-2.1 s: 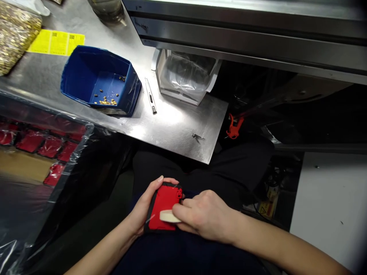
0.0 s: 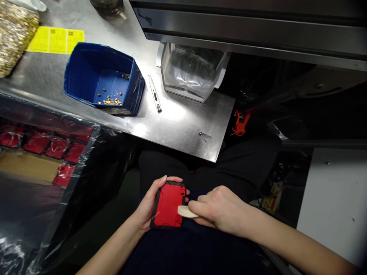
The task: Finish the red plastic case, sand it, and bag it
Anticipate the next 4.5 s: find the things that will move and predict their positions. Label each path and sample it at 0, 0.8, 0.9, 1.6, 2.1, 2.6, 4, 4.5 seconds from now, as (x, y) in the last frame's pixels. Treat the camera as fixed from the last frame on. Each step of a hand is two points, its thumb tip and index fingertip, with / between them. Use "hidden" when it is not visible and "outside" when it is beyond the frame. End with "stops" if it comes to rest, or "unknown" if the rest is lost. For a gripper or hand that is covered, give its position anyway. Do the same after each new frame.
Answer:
red and black plastic case: (169, 205) (169, 208) (170, 209) (174, 213) stops
cream half-round sanding pad: (188, 212) (202, 212) (201, 212) (196, 209) (194, 210) (195, 205) stops
left hand: (168, 176)/(181, 181) (166, 177)/(181, 182) (168, 177)/(182, 182) (175, 183)/(183, 187) (174, 182)/(182, 187) (173, 182)/(181, 187) (170, 181)/(180, 187) (169, 182)/(179, 186)
right hand: (186, 219)/(193, 213) (204, 214)/(205, 214) (204, 218)/(200, 216) (189, 213)/(202, 218) (187, 215)/(201, 218) (188, 214)/(204, 216) (187, 213)/(202, 215) (186, 211)/(200, 213)

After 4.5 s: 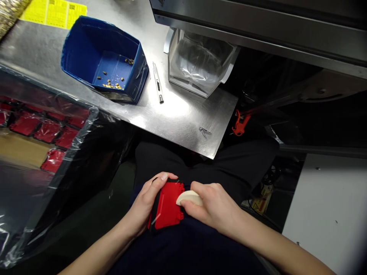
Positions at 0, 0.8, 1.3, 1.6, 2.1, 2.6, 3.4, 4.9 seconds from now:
red and black plastic case: (167, 205) (165, 205) (164, 201) (166, 199) (165, 195) (152, 184) (158, 176) (164, 182)
cream half-round sanding pad: (190, 199) (192, 179) (181, 201) (174, 209) (172, 205) (176, 127) stops
orange air blow gun: (240, 125) (240, 125) (240, 125) (240, 125) (240, 125) (240, 125) (235, 126) (193, 189)
left hand: (167, 173)/(176, 180) (164, 172)/(176, 179) (163, 170)/(175, 178) (169, 168)/(179, 179) (168, 164)/(176, 178) (143, 159)/(160, 160) (149, 157)/(162, 155) (164, 168)/(170, 163)
right hand: (181, 205)/(195, 207) (185, 187)/(194, 190) (183, 208)/(187, 207) (183, 208)/(181, 208) (179, 204)/(179, 202) (202, 117)/(202, 109) (242, 126)/(234, 119) (201, 194)/(206, 191)

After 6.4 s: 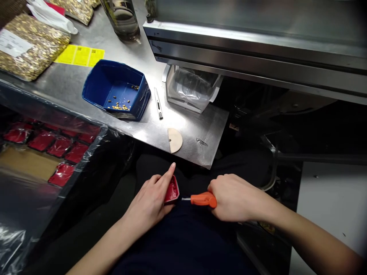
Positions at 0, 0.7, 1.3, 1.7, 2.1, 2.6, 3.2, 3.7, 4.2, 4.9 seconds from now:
red and black plastic case: (171, 189) (158, 185) (166, 147) (183, 151) (187, 150) (184, 147) (188, 145) stops
orange air blow gun: (205, 200) (234, 150) (225, 135) (223, 136) (228, 134) (231, 132) stops
clear plastic bag: hidden hidden hidden hidden hidden hidden hidden hidden (195, 86) (180, 132)
small metal nail clipper: (201, 142) (201, 142) (201, 142) (201, 142) (201, 142) (198, 138) (212, 125) (208, 127) (212, 123) (211, 126)
left hand: (169, 202)/(174, 165) (157, 176)/(161, 163) (157, 136)/(162, 133) (178, 138)/(177, 137) (186, 139)/(183, 137) (182, 138)/(175, 137) (198, 85)/(193, 87) (191, 86)/(185, 83) (199, 82)/(193, 92) (177, 117)/(169, 116)
right hand: (215, 204)/(221, 206) (239, 148)/(231, 140) (229, 134)/(228, 126) (229, 135)/(225, 125) (235, 129)/(229, 125) (200, 145)/(202, 137) (221, 125)/(218, 126) (215, 128)/(213, 131) (222, 124)/(216, 127) (196, 137)/(202, 144)

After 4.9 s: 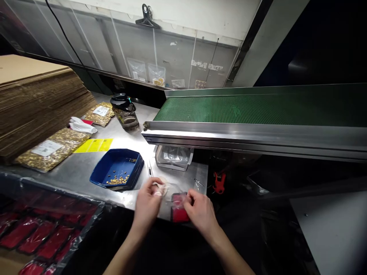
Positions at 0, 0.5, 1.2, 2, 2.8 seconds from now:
red and black plastic case: (180, 208) (180, 208) (190, 203) (189, 235) (187, 227)
clear plastic bag: (170, 198) (143, 260) (164, 236) (181, 225) (186, 226)
left hand: (167, 187)/(161, 186) (137, 261)/(132, 261) (155, 231)/(146, 252) (172, 231)/(176, 229) (198, 255)/(201, 246)
right hand: (185, 199)/(191, 206) (156, 272)/(163, 243) (188, 214)/(186, 221) (193, 258)/(194, 263) (190, 250)/(188, 247)

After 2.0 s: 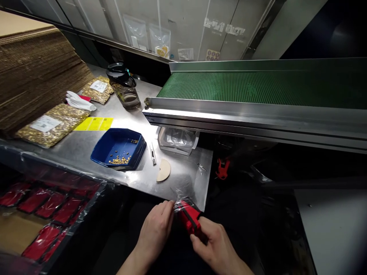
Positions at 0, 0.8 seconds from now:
left hand: (173, 211)/(177, 209) (199, 237)/(202, 228)
right hand: (193, 236)/(193, 240) (191, 229)/(189, 226)

